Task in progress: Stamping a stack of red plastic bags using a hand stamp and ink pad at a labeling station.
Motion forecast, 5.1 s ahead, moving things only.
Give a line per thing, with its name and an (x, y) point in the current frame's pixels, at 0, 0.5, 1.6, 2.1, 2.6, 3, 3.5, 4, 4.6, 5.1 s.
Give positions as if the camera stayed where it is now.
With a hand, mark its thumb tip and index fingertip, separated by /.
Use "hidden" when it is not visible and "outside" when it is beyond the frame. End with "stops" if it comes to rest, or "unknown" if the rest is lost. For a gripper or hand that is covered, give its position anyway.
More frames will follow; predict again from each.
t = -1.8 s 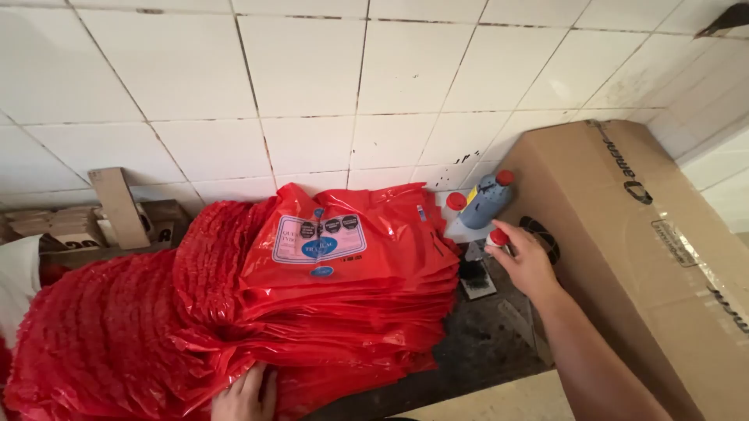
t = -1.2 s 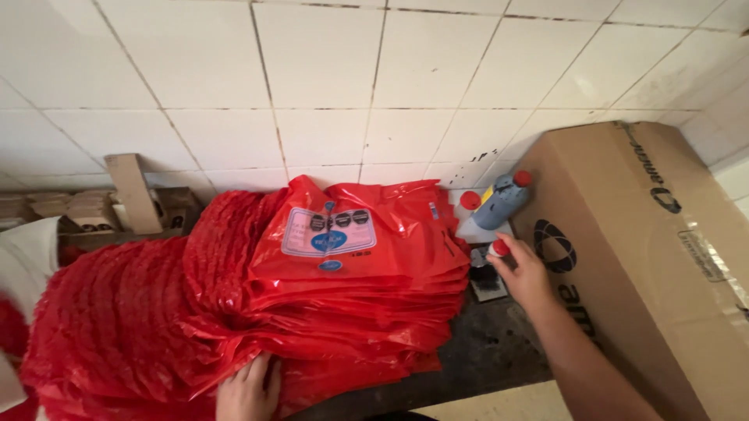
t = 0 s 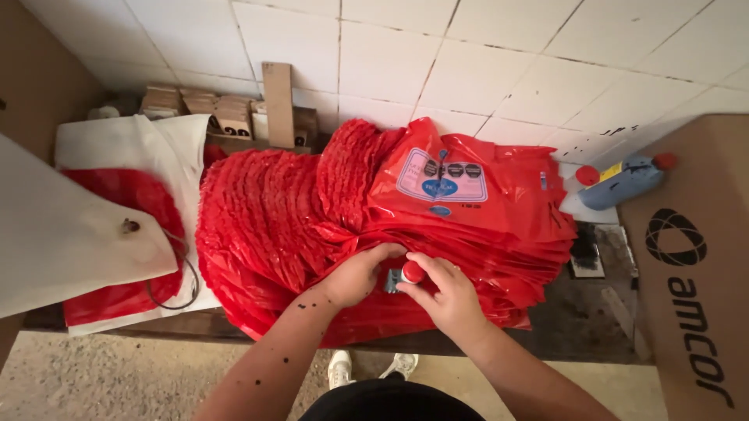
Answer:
gray hand stamp with red and white handle: (404, 277) (395, 276) (485, 315) (432, 315) (415, 274) (449, 316) (393, 287) (455, 298) (395, 279) (411, 300)
left hand: (378, 270)/(405, 245) (374, 266)/(403, 244) (364, 298)/(364, 295) (354, 280)/(371, 271) (360, 305)/(370, 292) (356, 288)/(357, 291) (368, 274)/(371, 268) (363, 286)/(359, 288) (367, 288)/(365, 288) (363, 281)/(369, 277)
right hand: (398, 283)/(405, 256) (389, 284)/(396, 257) (497, 319)/(510, 295) (435, 324)/(448, 293) (415, 280)/(431, 252) (458, 323)/(470, 295) (387, 294)/(398, 271) (465, 305)/(479, 275) (392, 286)/(400, 262) (409, 307)/(420, 279)

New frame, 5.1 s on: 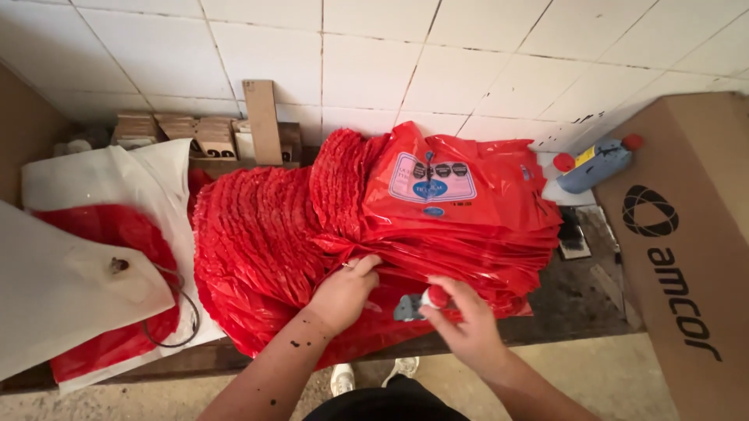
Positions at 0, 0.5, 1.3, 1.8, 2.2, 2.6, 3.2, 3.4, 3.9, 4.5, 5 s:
gray hand stamp with red and white handle: (421, 303) (405, 280) (412, 290) (451, 262) (409, 286) (545, 239) (611, 210) (600, 205) (614, 204) (424, 296) (391, 288)
left hand: (367, 291)/(373, 286) (375, 302)/(377, 292) (361, 278)/(377, 269) (374, 291)/(371, 293) (382, 283)/(384, 282) (376, 309)/(375, 297) (369, 295)/(376, 291) (371, 295)/(374, 290) (373, 282)/(368, 280) (369, 267)/(367, 266) (355, 297)/(356, 291)
right hand: (420, 310)/(428, 281) (401, 284)/(409, 257) (410, 298)/(419, 277) (460, 263)/(468, 240) (405, 294)/(414, 270) (560, 240)/(574, 217) (615, 211)/(623, 193) (603, 207)/(611, 187) (635, 204)/(649, 187) (426, 305)/(430, 276) (386, 299)/(394, 270)

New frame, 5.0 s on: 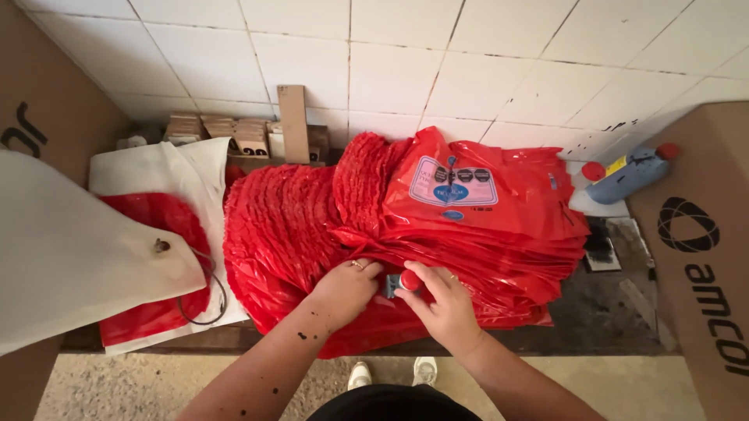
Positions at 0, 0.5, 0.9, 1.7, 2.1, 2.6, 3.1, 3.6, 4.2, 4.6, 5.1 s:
gray hand stamp with red and white handle: (403, 283) (439, 261) (416, 301) (442, 294) (401, 287) (463, 283) (413, 289) (424, 256) (392, 285) (433, 257) (391, 283)
left hand: (371, 294)/(373, 288) (367, 291)/(371, 286) (358, 276)/(374, 271) (367, 286)/(375, 282) (363, 271)/(375, 265) (393, 306)/(375, 285) (366, 258)/(377, 262) (364, 284)/(369, 281) (363, 269)/(370, 262) (367, 282)/(368, 279) (370, 275)/(373, 277)
right hand: (398, 294)/(407, 266) (445, 267)/(459, 239) (418, 310)/(424, 282) (448, 300)/(457, 271) (396, 295)/(405, 272) (476, 284)/(485, 259) (412, 299)/(422, 273) (428, 259)/(441, 233) (387, 292)/(396, 268) (443, 255)/(455, 229) (387, 291)/(393, 267)

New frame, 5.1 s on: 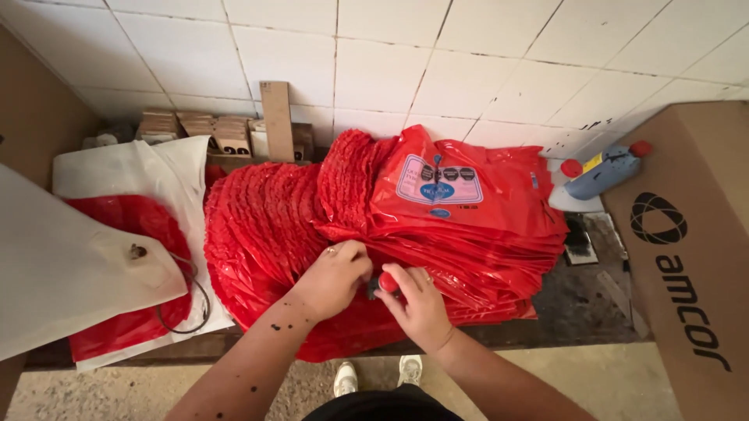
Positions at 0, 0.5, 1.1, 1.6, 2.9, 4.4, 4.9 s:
gray hand stamp with red and white handle: (383, 284) (425, 277) (381, 289) (411, 261) (611, 256) (466, 287) (380, 285)
left hand: (361, 276)/(364, 279) (358, 292)/(358, 287) (353, 272)/(364, 268) (353, 315)/(356, 288) (350, 303)/(347, 295) (340, 292)/(368, 265) (345, 290)/(352, 284)
right hand: (379, 292)/(385, 268) (438, 276)/(441, 250) (377, 297)/(384, 274) (416, 258)/(423, 233) (636, 251)/(632, 242) (478, 289)/(481, 259) (377, 295)/(383, 269)

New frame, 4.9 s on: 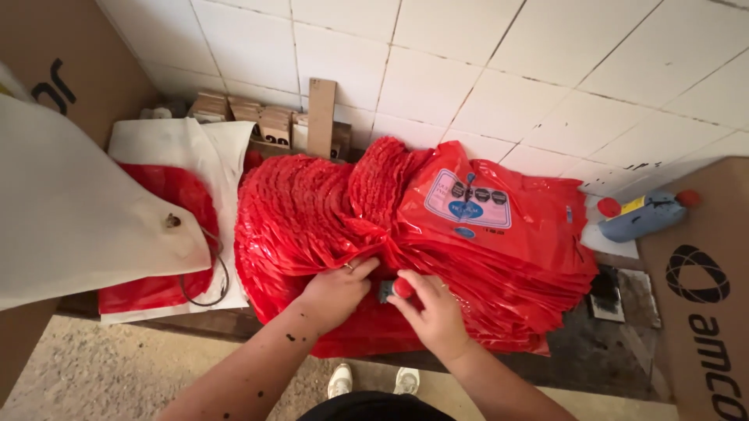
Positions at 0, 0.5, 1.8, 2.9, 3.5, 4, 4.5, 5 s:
gray hand stamp with red and white handle: (396, 290) (442, 319) (482, 343) (478, 346) (468, 337) (402, 311) (430, 286) (459, 326)
left hand: (359, 289)/(366, 284) (356, 287)/(361, 291) (356, 300)/(362, 295) (364, 286)/(364, 287) (358, 305)/(369, 295) (358, 285)/(371, 280) (364, 294)/(369, 293) (365, 284)/(365, 287)
right hand: (391, 299)/(401, 275) (450, 329)/(461, 301) (493, 348)/(509, 325) (491, 352)/(505, 327) (480, 345)/(494, 319) (399, 324)/(410, 300) (440, 289)/(454, 265) (473, 330)/(486, 307)

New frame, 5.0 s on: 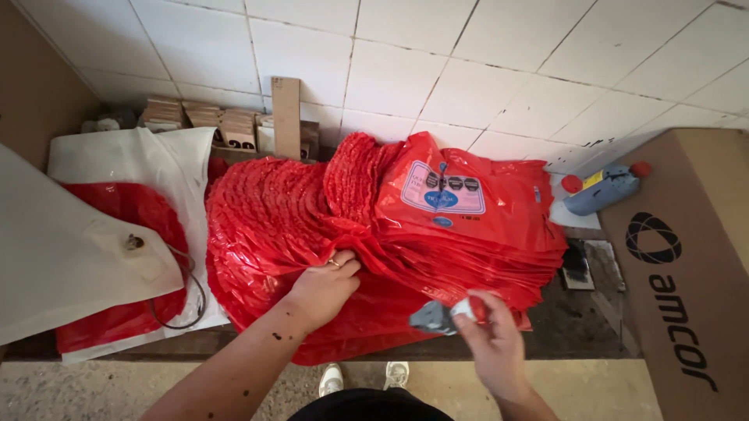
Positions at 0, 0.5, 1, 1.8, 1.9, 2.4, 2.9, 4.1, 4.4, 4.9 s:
gray hand stamp with red and white handle: (446, 316) (380, 287) (417, 311) (577, 258) (627, 253) (602, 240) (603, 234) (382, 297) (386, 291) (455, 299)
left hand: (348, 286)/(348, 288) (345, 304)/(345, 301) (346, 288)/(353, 283) (343, 299)/(346, 300) (340, 300)/(345, 301) (341, 306)/(345, 301) (347, 308)/(364, 281) (348, 274)/(355, 270) (341, 309)/(339, 312) (340, 298)/(343, 297)
right hand: (459, 319)/(470, 294) (376, 294)/(381, 266) (420, 316)/(431, 287) (591, 262)/(608, 244) (637, 256)/(661, 241) (607, 241)/(617, 225) (613, 232)/(622, 221) (379, 307)/(390, 280) (384, 300)/(393, 273) (472, 301)/(480, 277)

